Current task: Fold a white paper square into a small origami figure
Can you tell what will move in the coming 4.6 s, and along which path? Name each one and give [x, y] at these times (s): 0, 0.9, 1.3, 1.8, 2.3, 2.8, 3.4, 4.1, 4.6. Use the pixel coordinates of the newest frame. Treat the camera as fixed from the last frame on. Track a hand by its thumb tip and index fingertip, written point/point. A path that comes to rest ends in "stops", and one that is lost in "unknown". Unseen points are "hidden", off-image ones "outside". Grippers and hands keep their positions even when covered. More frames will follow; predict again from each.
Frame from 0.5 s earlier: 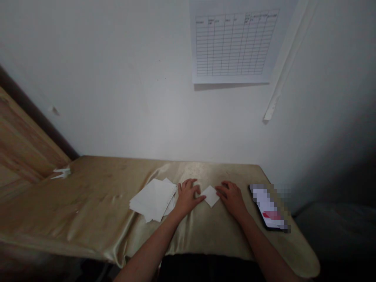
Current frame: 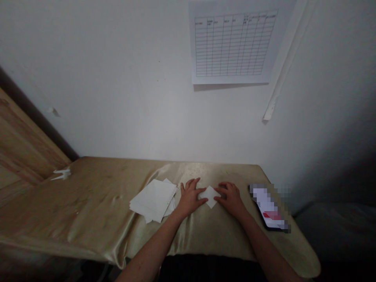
small folded white paper: [210, 197] [229, 180] [221, 190] [218, 194] [215, 195] [215, 197] [212, 197] stops
left hand: [206, 202]/[207, 189] [206, 198]/[206, 183] [206, 197]/[207, 185] [208, 202]/[212, 191] [213, 204]/[213, 195] [213, 205]/[215, 197] [208, 198]/[210, 191] [208, 199]/[211, 189] [201, 202]/[203, 195]
right hand: [216, 198]/[215, 189] [232, 183]/[230, 180] [217, 195]/[218, 190] [224, 194]/[216, 187] [219, 195]/[215, 187] stops

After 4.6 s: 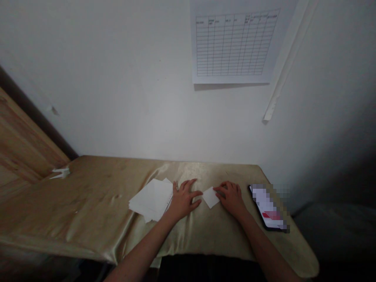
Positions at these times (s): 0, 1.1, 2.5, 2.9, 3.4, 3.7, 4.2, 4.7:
left hand: [200, 202]/[202, 194] [210, 201]/[211, 190] [210, 199]/[211, 189] [210, 204]/[211, 188] [209, 203]/[207, 191] [209, 200]/[206, 190] [215, 207]/[213, 196] [209, 199]/[210, 196]

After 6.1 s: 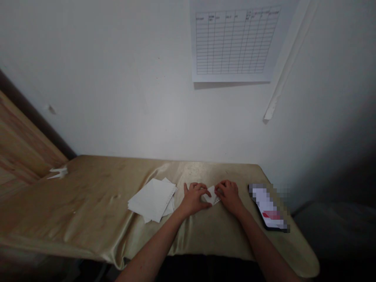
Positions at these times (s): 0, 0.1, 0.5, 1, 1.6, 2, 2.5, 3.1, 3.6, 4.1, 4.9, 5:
left hand: [211, 208]/[211, 198] [211, 208]/[211, 198] [210, 208]/[211, 197] [210, 203]/[210, 198] [211, 205]/[210, 198] [210, 205]/[213, 198] [212, 206]/[212, 199] [213, 205]/[214, 195] [213, 205]/[214, 195] [213, 205]/[213, 195] [210, 200]/[213, 194] [210, 200]/[213, 194]

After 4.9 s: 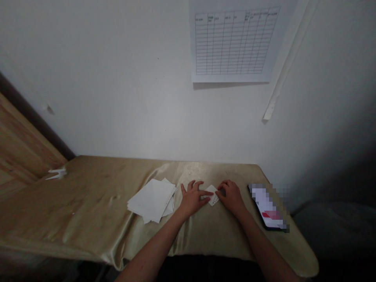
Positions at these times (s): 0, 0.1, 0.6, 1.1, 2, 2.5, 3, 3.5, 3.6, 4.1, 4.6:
right hand: [218, 192]/[219, 190] [218, 193]/[219, 189] [216, 199]/[218, 189] [214, 205]/[218, 191] [215, 201]/[218, 190] [213, 203]/[218, 191] [217, 194]/[218, 190] [219, 189]/[219, 189] [219, 189]/[219, 188] [215, 196]/[211, 189] [213, 199]/[209, 191]

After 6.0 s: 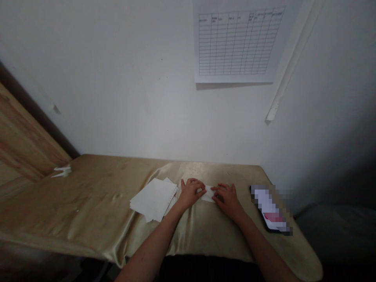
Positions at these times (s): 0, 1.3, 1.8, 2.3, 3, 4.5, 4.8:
left hand: [206, 192]/[206, 190] [207, 194]/[207, 192] [208, 196]/[206, 193] [206, 194]/[206, 192] [204, 194]/[207, 192] [218, 202]/[211, 189] [217, 205]/[211, 194]
right hand: [214, 198]/[213, 198] [214, 199]/[211, 198] [214, 198]/[211, 197] [214, 198]/[211, 197] [219, 197]/[211, 197] [219, 195]/[212, 189] [222, 193]/[216, 186]

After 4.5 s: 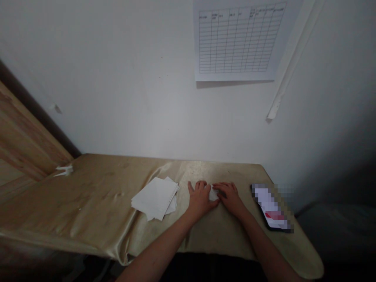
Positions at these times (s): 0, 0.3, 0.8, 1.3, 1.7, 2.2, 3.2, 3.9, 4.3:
left hand: [219, 201]/[212, 188] [218, 204]/[212, 192] [211, 197]/[212, 190] [208, 192]/[210, 190] [209, 191]/[210, 189] [211, 199]/[210, 190] [211, 204]/[210, 190] [208, 189]/[209, 188] [210, 196]/[209, 188]

